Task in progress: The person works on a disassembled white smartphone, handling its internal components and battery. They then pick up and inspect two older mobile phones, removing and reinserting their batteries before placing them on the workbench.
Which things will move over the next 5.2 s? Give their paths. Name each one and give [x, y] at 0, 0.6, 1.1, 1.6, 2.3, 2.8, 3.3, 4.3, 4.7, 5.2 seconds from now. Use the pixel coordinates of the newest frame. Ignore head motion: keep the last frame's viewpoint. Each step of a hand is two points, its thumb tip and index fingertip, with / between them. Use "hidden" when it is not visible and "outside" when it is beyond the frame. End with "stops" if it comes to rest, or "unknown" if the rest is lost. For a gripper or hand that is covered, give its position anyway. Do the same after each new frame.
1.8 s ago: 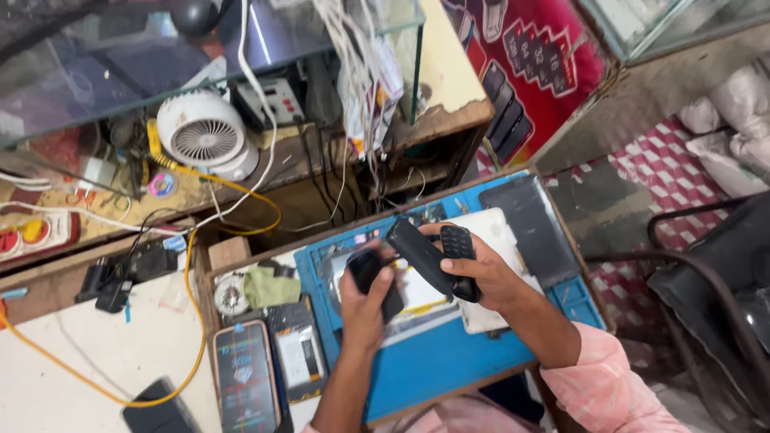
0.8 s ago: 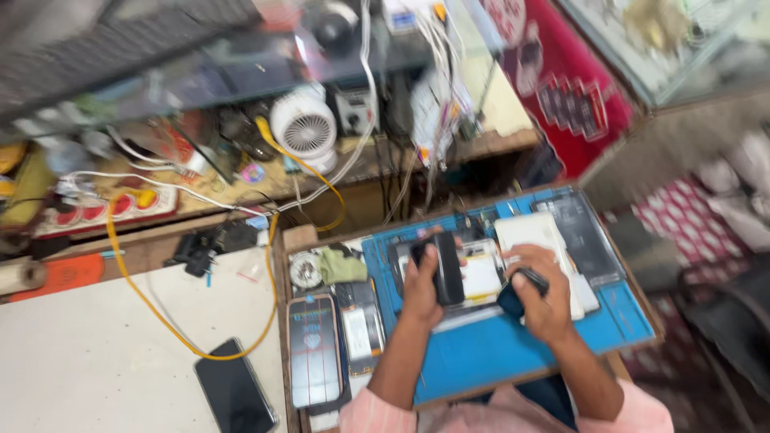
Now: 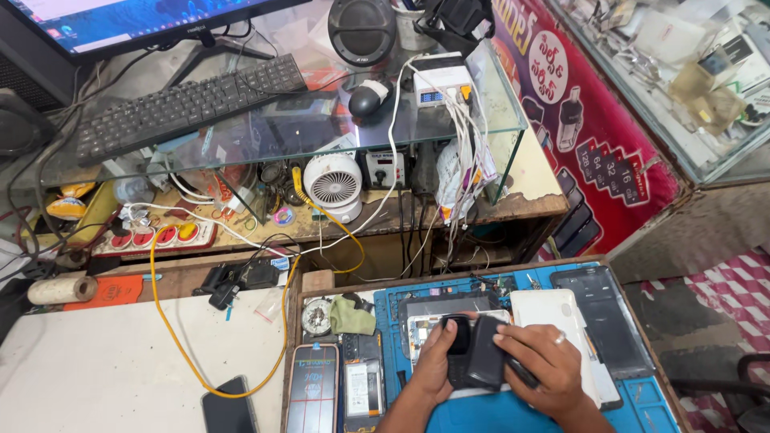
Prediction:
blue and black keypad phone: [456, 346] [443, 339] [431, 333] [438, 331] [440, 333] [443, 336] [452, 348] [442, 347] stops
black keypad phone: [486, 351] [450, 333] [445, 334] [453, 332] [455, 333] [459, 325] [471, 328] [478, 327] [473, 337] [467, 343]
black keypad phone without back cover: [520, 367] [495, 351] [479, 373] [486, 372] [494, 369] [494, 364] [502, 369] [516, 368] [513, 376] [540, 354]
left hand: [451, 323]/[468, 317] [434, 322]/[449, 299] [448, 338]/[440, 302] [473, 335]/[446, 301] [476, 334]/[448, 301] [480, 345]/[445, 296] [484, 353]/[445, 293] [430, 318]/[436, 296] [403, 312]/[441, 297] [454, 335]/[443, 310]
right hand: [506, 361]/[501, 337] [480, 350]/[468, 318] [465, 383]/[456, 334] [476, 379]/[465, 332] [481, 376]/[471, 334] [485, 368]/[469, 324] [497, 376]/[478, 320] [492, 352]/[488, 336] [489, 362]/[486, 344] [565, 332]/[538, 324]

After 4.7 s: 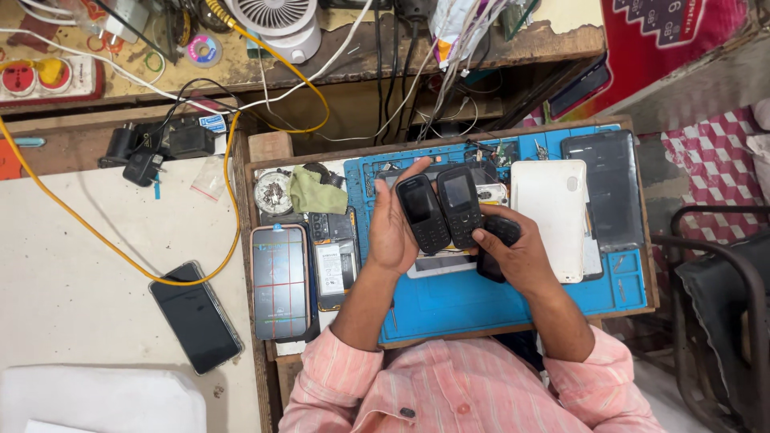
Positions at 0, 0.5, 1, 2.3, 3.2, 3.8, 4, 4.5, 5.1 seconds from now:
blue and black keypad phone: [423, 215] [418, 218] [423, 213] [418, 216] [420, 218] [429, 221] [441, 228] [460, 247] [435, 228]
black keypad phone: [461, 207] [453, 213] [458, 210] [453, 212] [453, 214] [459, 215] [475, 216] [496, 245] [469, 228]
black keypad phone without back cover: [497, 245] [531, 224] [499, 191] [488, 207] [485, 210] [473, 212] [488, 217] [509, 244] [502, 229]
left hand: [381, 181]/[427, 160] [439, 206]/[428, 175] [444, 206]/[433, 178] [439, 203]/[431, 178] [444, 207]/[434, 181] [453, 211]/[443, 186] [466, 224]/[459, 196] [494, 272]/[485, 216] [476, 243]/[462, 205]
right hand: [474, 231]/[472, 212] [567, 202]/[535, 193] [527, 213]/[533, 195] [503, 228]/[506, 195] [496, 235]/[504, 204] [469, 242]/[488, 193] [465, 252]/[484, 197] [492, 271]/[488, 219] [498, 250]/[478, 220]

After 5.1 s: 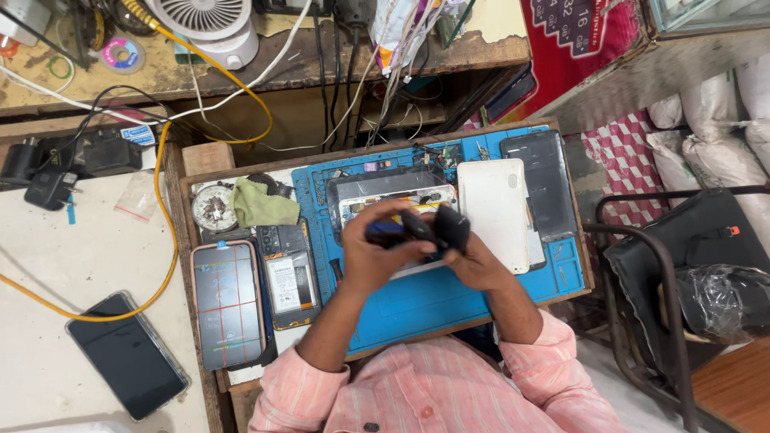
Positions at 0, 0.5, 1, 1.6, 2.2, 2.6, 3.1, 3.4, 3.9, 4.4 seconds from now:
blue and black keypad phone: [387, 233] [366, 242] stops
black keypad phone: [420, 231] [398, 223] [390, 221] [382, 217] [383, 221] [387, 224] stops
black keypad phone without back cover: [451, 230] [502, 201] [502, 193] [504, 188] [503, 208] stops
left hand: [428, 245]/[412, 209] [366, 218]/[362, 201] [356, 214]/[354, 200] [349, 208]/[347, 201] [351, 209]/[351, 199] [355, 211]/[353, 199] [357, 212]/[356, 199] [360, 214]/[357, 201] stops
right hand: [449, 250]/[429, 223] [535, 193]/[484, 196] [534, 184]/[489, 186] [533, 181]/[495, 181] [551, 201]/[483, 233] [543, 201]/[487, 240] [539, 199]/[488, 240] [533, 203]/[478, 244] [529, 191]/[500, 242] [529, 194]/[494, 245]

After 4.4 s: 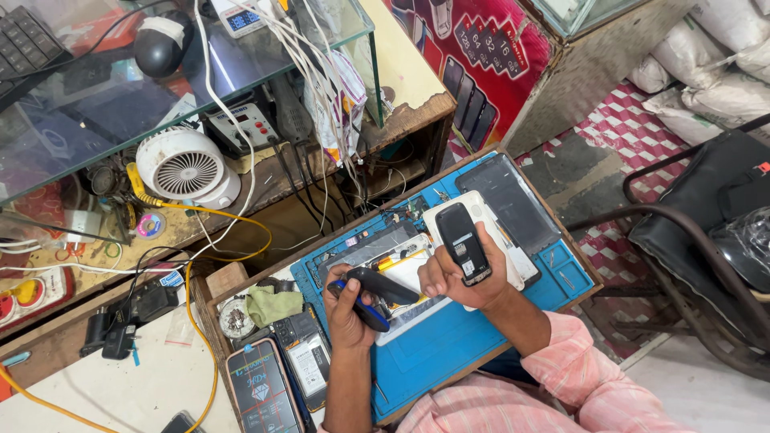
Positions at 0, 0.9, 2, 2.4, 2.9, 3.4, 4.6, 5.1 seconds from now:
blue and black keypad phone: [362, 308] [363, 296] [377, 305] [369, 296] [389, 293] [383, 288] [376, 279] [377, 281]
black keypad phone: [383, 286] [384, 274] [376, 275] [378, 274] [392, 266] [388, 262] [403, 256] [402, 259]
black keypad phone without back cover: [463, 244] [438, 254] [455, 274] [445, 281] [449, 296] [445, 307] [477, 249] [476, 251]
left hand: [355, 281]/[350, 272] [354, 267]/[350, 258] [366, 275]/[356, 244] [389, 274]/[351, 245] [415, 284]/[351, 240] [413, 283]/[349, 237] [333, 269]/[349, 241] [343, 268]/[358, 244]
right hand: [481, 219]/[466, 275] [418, 287]/[420, 276] [417, 287]/[420, 280] [413, 299]/[417, 287] [423, 291]/[427, 280] [422, 286]/[427, 281] [435, 267]/[443, 258] [434, 269]/[441, 260]

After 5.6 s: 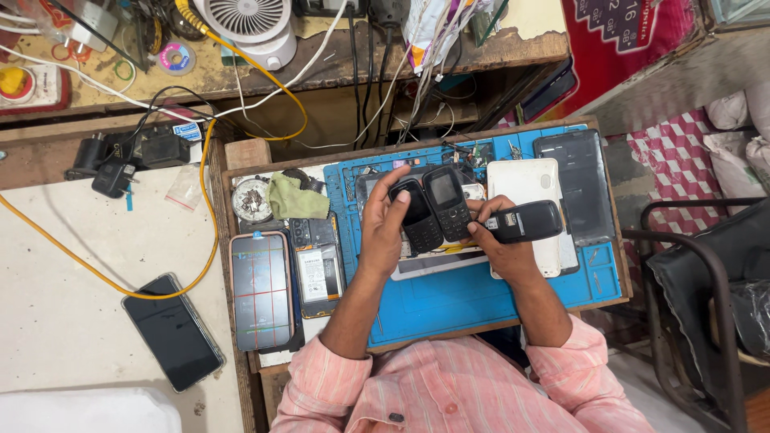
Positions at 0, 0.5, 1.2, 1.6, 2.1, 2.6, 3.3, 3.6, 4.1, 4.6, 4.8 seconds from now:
blue and black keypad phone: [416, 216] [414, 222] [414, 223] [428, 232] [430, 233] [411, 253] [404, 252] [407, 255] [412, 256] [411, 261] [408, 261]
black keypad phone: [448, 204] [430, 210] [430, 205] [440, 206] [437, 210] [420, 203] [419, 202] [421, 205] [424, 206] [433, 219] [431, 221]
black keypad phone without back cover: [523, 223] [493, 269] [466, 270] [457, 277] [445, 284] [496, 260] [477, 260] [467, 263] [447, 276] [551, 246] [554, 255]
left hand: [408, 195]/[408, 168] [452, 224]/[416, 166] [452, 225]/[414, 162] [454, 242]/[414, 158] [457, 244]/[415, 157] [434, 224]/[404, 166] [420, 215]/[406, 174] [428, 221]/[402, 173] [438, 230]/[403, 168] [429, 257]/[428, 165] [426, 257]/[430, 166]
right hand: [471, 224]/[481, 219] [450, 246]/[459, 243] [444, 254]/[457, 245] [447, 254]/[460, 246] [438, 255]/[453, 248] [467, 235]/[474, 228] [447, 237]/[472, 237] [451, 252]/[463, 241] [448, 243]/[457, 240] [511, 215]/[522, 219] [510, 221]/[524, 225]

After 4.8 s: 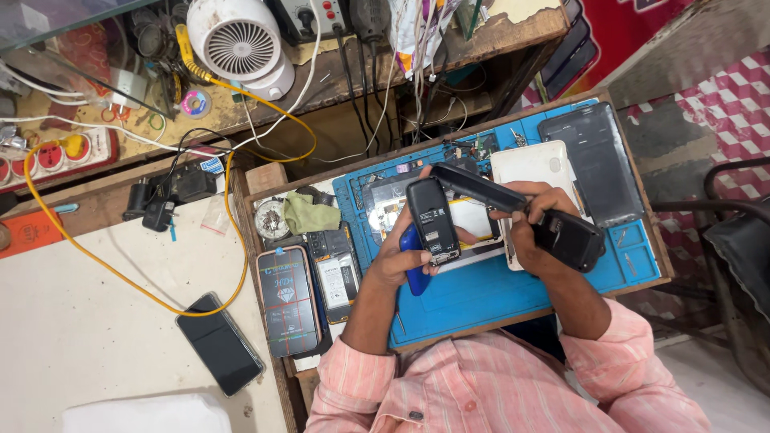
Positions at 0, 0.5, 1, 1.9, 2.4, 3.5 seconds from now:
black keypad phone: [433, 220] [436, 228] [438, 228] [449, 216] [450, 217] [439, 206]
black keypad phone without back cover: [568, 239] [581, 253] [580, 252] [570, 238] [569, 243] [482, 288]
black phone back cover: [479, 188] [486, 199] [487, 197] [486, 190] [486, 193] [439, 206]
left hand: [428, 256]/[428, 166] [429, 264]/[438, 173] [431, 265]/[438, 173] [451, 249]/[437, 168] [452, 252]/[438, 168] [442, 231]/[418, 166]
right hand: [518, 210]/[532, 212] [524, 220]/[540, 223] [525, 220]/[539, 221] [516, 217]/[531, 219] [514, 221]/[530, 222] [469, 236]/[482, 246]

